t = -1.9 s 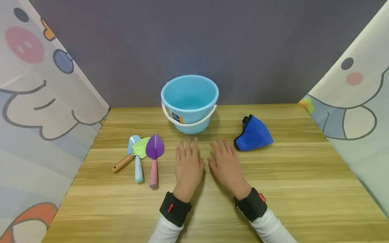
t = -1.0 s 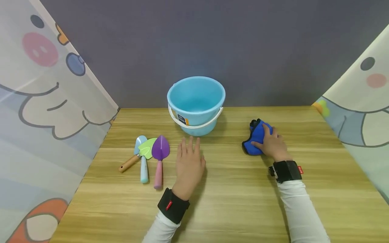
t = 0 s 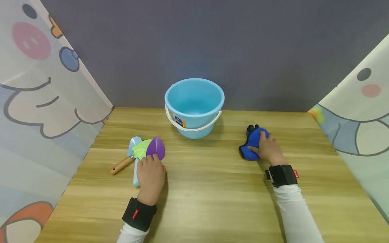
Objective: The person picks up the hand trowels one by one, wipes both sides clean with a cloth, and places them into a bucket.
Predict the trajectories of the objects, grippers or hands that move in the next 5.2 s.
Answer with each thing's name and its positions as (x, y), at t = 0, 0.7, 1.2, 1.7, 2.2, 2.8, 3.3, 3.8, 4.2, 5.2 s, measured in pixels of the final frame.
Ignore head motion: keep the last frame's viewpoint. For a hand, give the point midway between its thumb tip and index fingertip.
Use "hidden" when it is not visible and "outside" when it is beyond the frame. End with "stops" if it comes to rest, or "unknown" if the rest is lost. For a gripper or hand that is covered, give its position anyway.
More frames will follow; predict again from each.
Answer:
purple trowel with pink handle: (155, 157) (157, 160) (143, 137) (175, 113) (209, 99) (219, 109) (206, 115) (201, 115) (197, 110) (198, 110)
blue cloth with black trim: (255, 142) (254, 143) (253, 143) (254, 143) (254, 142) (255, 140) (276, 107) (264, 103) (241, 109) (217, 122)
left hand: (154, 167) (153, 167) (137, 142) (164, 116) (192, 118) (200, 135) (208, 136) (203, 129) (196, 127) (193, 126)
right hand: (258, 140) (258, 140) (257, 139) (257, 139) (257, 140) (257, 136) (282, 98) (272, 99) (246, 106) (205, 130)

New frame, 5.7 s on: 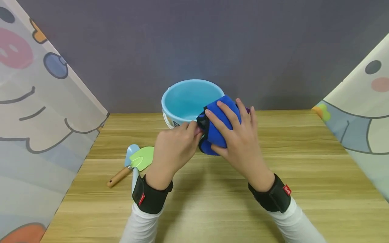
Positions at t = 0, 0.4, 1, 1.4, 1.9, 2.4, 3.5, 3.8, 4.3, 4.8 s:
purple trowel with pink handle: (200, 129) (200, 127) (197, 126) (196, 125) (196, 122) (194, 121) stops
blue cloth with black trim: (220, 124) (219, 125) (217, 126) (217, 126) (220, 124) (221, 122) (226, 118) (226, 118) (228, 117) (232, 114)
left hand: (195, 133) (194, 135) (190, 133) (187, 132) (184, 131) (182, 130) (180, 129) stops
right hand: (207, 131) (209, 130) (209, 130) (209, 130) (213, 128) (212, 126) (221, 121) (222, 120) (224, 118) (227, 115)

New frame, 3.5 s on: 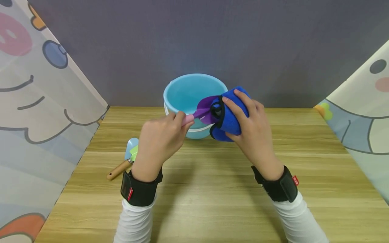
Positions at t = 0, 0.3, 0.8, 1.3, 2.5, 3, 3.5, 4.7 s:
purple trowel with pink handle: (196, 115) (197, 115) (195, 115) (195, 115) (195, 114) (192, 113) stops
blue cloth with black trim: (230, 114) (231, 114) (232, 113) (236, 110) (242, 107) (253, 105) (258, 104) (257, 108)
left hand: (183, 124) (183, 125) (182, 124) (182, 123) (182, 125) (180, 124) (177, 119) (180, 117)
right hand: (225, 117) (226, 116) (228, 114) (231, 111) (238, 106) (251, 100) (257, 98) (257, 103)

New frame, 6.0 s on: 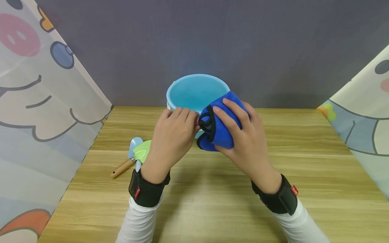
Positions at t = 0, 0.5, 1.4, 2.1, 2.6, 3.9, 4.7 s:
purple trowel with pink handle: (199, 123) (200, 121) (203, 118) (200, 115) (198, 114) (198, 113) (193, 106)
blue cloth with black trim: (221, 122) (223, 121) (226, 119) (231, 117) (236, 114) (248, 109) (264, 102)
left hand: (196, 121) (197, 120) (191, 118) (187, 117) (184, 116) (186, 114) (183, 109)

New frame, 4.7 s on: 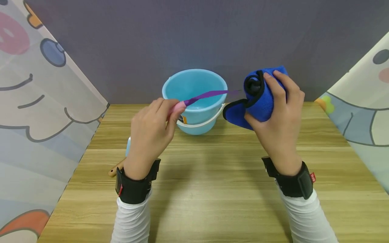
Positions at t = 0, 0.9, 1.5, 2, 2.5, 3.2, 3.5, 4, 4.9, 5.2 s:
purple trowel with pink handle: (189, 103) (188, 109) (191, 121) (191, 122) (192, 121) (191, 120) (193, 119) (194, 114) stops
blue cloth with black trim: (262, 97) (238, 107) (212, 118) (213, 118) (213, 118) (215, 117) (215, 117) (221, 114) (226, 110) (227, 109)
left hand: (179, 106) (183, 114) (187, 125) (186, 129) (187, 128) (187, 127) (190, 124) (186, 122) stops
right hand: (259, 91) (231, 111) (205, 129) (204, 127) (205, 126) unknown

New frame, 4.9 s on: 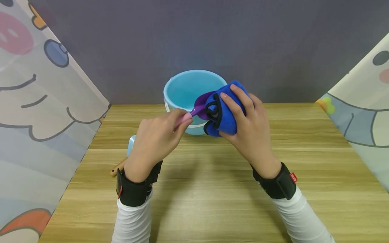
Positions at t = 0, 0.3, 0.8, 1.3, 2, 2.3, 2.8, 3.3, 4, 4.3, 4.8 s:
purple trowel with pink handle: (193, 113) (193, 112) (190, 112) (190, 111) (182, 105) (181, 106) (183, 107) (187, 112) (194, 118) (196, 116) (197, 114)
blue cloth with black trim: (226, 109) (227, 108) (230, 106) (235, 104) (259, 96) (262, 96) (244, 108) (213, 119) (217, 116) (219, 115) (224, 112)
left hand: (187, 119) (187, 119) (185, 118) (184, 118) (176, 113) (174, 111) (179, 112) (188, 117) (192, 114) stops
right hand: (220, 113) (221, 112) (225, 108) (230, 104) (255, 92) (262, 91) (237, 111) (205, 130) (210, 124) (211, 122) (217, 117)

